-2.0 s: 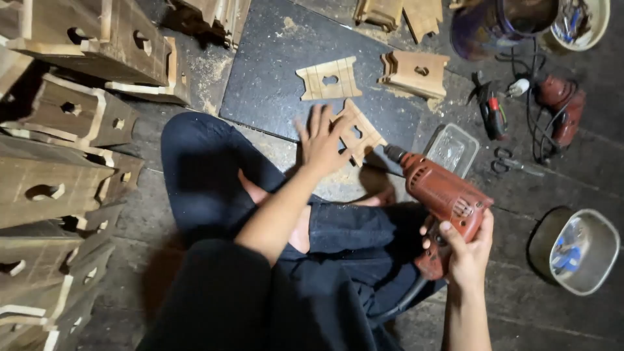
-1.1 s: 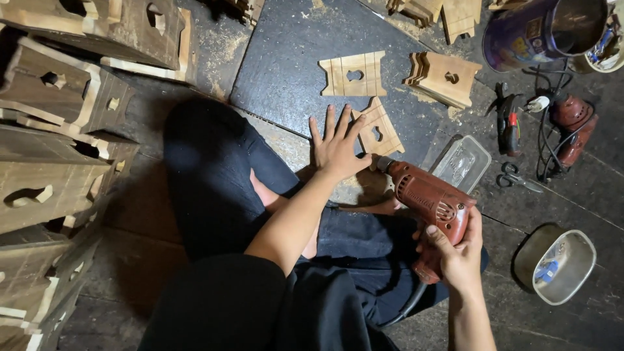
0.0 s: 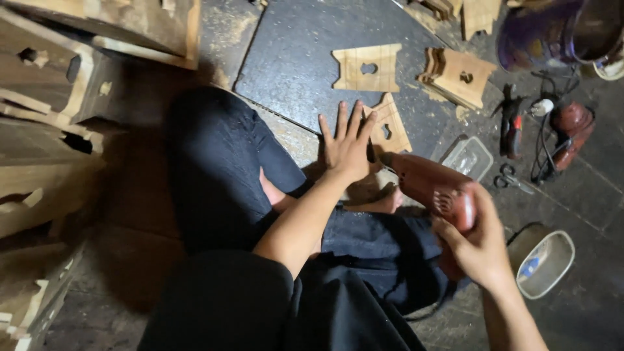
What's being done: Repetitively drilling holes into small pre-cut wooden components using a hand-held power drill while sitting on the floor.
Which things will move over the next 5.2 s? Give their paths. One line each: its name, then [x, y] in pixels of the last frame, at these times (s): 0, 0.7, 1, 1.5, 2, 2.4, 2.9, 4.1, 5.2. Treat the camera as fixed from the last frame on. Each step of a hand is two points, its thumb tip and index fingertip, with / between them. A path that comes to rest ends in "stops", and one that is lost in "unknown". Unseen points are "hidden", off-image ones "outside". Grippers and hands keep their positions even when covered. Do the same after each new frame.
red power drill: [436, 189] [442, 161] [440, 158] [427, 150] [444, 160] [438, 180] [431, 180] [469, 236] [440, 220]
flat wooden panel with cutout: [385, 130] [382, 128] [382, 128] [382, 128] [380, 127] [382, 130] [380, 132] [387, 145] [385, 147]
left hand: [357, 160]/[371, 111] [366, 127]/[363, 109] [367, 126]/[363, 109] [367, 145]/[364, 105] [365, 144]/[364, 109] [367, 143]/[363, 107] [370, 143]/[363, 108] [373, 150]/[369, 126] [373, 169]/[380, 142]
right hand: [441, 227]/[462, 185] [447, 194]/[468, 154] [445, 193]/[464, 153] [433, 188]/[455, 132] [449, 195]/[473, 148] [442, 211]/[463, 172] [433, 212]/[452, 169] [466, 271]/[500, 239] [437, 251]/[463, 216]

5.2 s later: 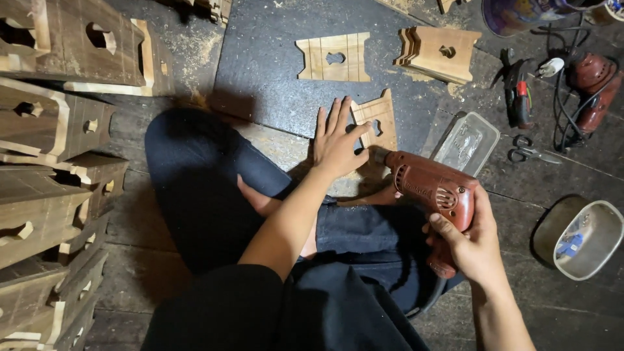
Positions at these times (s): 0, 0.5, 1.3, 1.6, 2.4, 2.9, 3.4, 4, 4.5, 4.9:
red power drill: [435, 188] [423, 174] [428, 133] [424, 131] [418, 131] [426, 152] [416, 154] [465, 191] [469, 219] [466, 216]
flat wooden panel with cutout: [374, 127] [376, 123] [377, 120] [376, 121] [374, 122] [375, 120] [374, 120] [372, 125] [370, 123] outside
left hand: [367, 151]/[368, 122] [371, 158]/[370, 120] [353, 119]/[349, 97] [354, 116]/[349, 100] [357, 130]/[352, 95] [358, 133]/[354, 97] [358, 137]/[352, 97] [360, 140]/[348, 97] [384, 152]/[372, 109] outside
right hand: [437, 220]/[459, 179] [425, 206]/[443, 163] [436, 165]/[452, 119] [432, 162]/[448, 117] [426, 165]/[442, 114] [434, 185]/[450, 141] [422, 188]/[437, 137] [467, 231]/[509, 187] [466, 250]/[485, 232] [461, 247]/[484, 230]

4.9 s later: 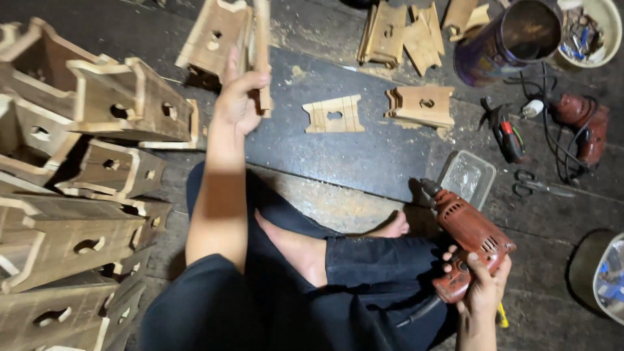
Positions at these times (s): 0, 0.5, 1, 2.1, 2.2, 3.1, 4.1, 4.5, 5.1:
red power drill: [471, 230] [468, 235] [475, 236] [424, 203] [424, 202] [401, 186] [390, 155] [385, 151] [402, 157]
flat wooden panel with cutout: [262, 57] [218, 33] [195, 76] stops
flat wooden panel with cutout: [334, 115] [334, 115] [334, 115] [361, 158] [360, 156] [363, 154] [358, 151] [359, 152] [363, 152]
left hand: [261, 81]/[237, 42] [212, 52]/[219, 47] [310, 85]/[302, 63] [360, 180]/[347, 147] [360, 178]/[346, 146] [352, 182]/[348, 144] [345, 157]/[339, 141] [353, 170]/[339, 139] [353, 171]/[343, 139]
right hand: [472, 259]/[491, 242] [467, 260]/[486, 245] [475, 263]/[495, 247] [430, 228]/[447, 198] [429, 226]/[446, 197] [413, 216]/[415, 166] [401, 180]/[404, 145] [399, 176]/[395, 133] [414, 181]/[419, 138]

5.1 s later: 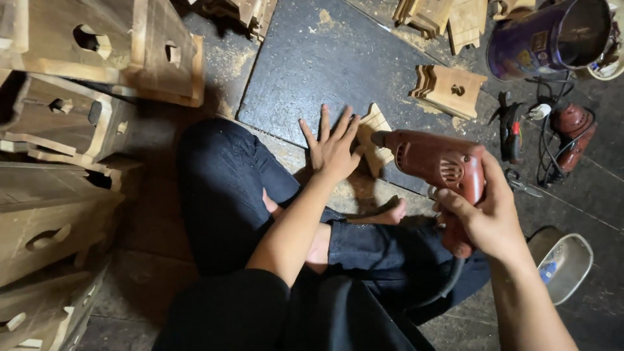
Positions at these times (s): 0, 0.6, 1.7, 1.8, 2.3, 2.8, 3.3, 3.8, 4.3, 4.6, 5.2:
red power drill: [439, 164] [431, 176] [462, 194] [468, 204] [453, 207] [445, 197] [433, 189] [450, 177] [427, 147] [426, 146] [419, 142]
left hand: [358, 153]/[355, 115] [361, 150]/[354, 115] [350, 150]/[373, 121] [351, 150]/[354, 114] [371, 156]/[367, 117] [378, 159]/[369, 118] [376, 162]/[369, 118] [371, 157]/[365, 113] [358, 126]/[353, 111] [358, 128]/[352, 110] [357, 141]/[353, 108]
right hand: [447, 196]/[464, 147] [436, 206]/[453, 165] [464, 230]/[494, 187] [470, 239]/[500, 200] [455, 241]/[481, 204] [447, 229]/[470, 190] [432, 217]/[452, 175] [452, 208]/[476, 166] [431, 172]/[453, 133] [429, 171]/[450, 131] [425, 170]/[445, 123]

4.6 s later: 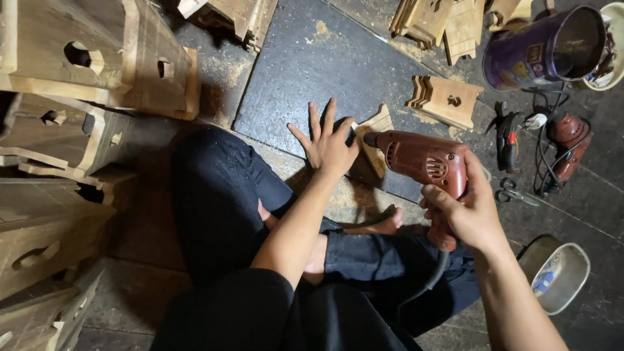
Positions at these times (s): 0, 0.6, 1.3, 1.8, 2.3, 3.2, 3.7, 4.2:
red power drill: [425, 161] [419, 157] [435, 177] [428, 178] [416, 175] outside hidden hidden
flat wooden panel with cutout: [375, 139] [375, 135] [376, 137] [374, 136] [374, 136] [365, 136] [387, 167] [360, 129]
left hand: [356, 139]/[351, 120] [356, 151]/[352, 118] [364, 152]/[352, 115] [360, 151]/[350, 116] [354, 168]/[356, 120] [368, 168]/[368, 128] [381, 192]/[379, 126] [358, 100]/[341, 94]
right hand: [428, 187]/[450, 145] [424, 186]/[445, 138] [440, 208]/[459, 166] [432, 209]/[454, 159] [418, 203]/[440, 159] outside unknown

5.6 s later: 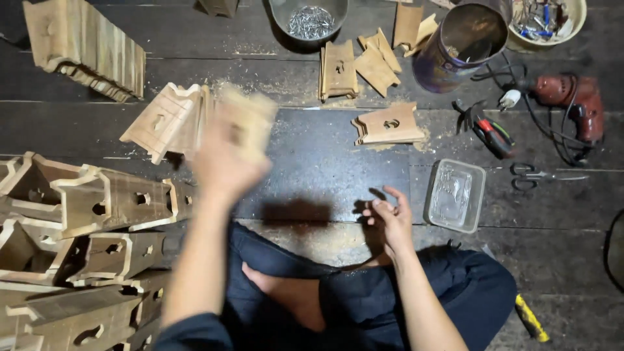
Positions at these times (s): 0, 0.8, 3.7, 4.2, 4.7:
flat wooden panel with cutout: [244, 125] [166, 103] [177, 109] stops
flat wooden panel with cutout: [391, 124] [391, 124] [383, 137] [323, 126] [340, 179]
flat wooden panel with cutout: hidden hidden hidden [324, 134] [304, 135]
left hand: [265, 158]/[245, 121] [200, 131]/[157, 90] [368, 162]/[380, 124] [320, 153]/[323, 114] [339, 205]/[341, 171]
right hand: [377, 201]/[387, 187] [361, 210]/[365, 192] unknown

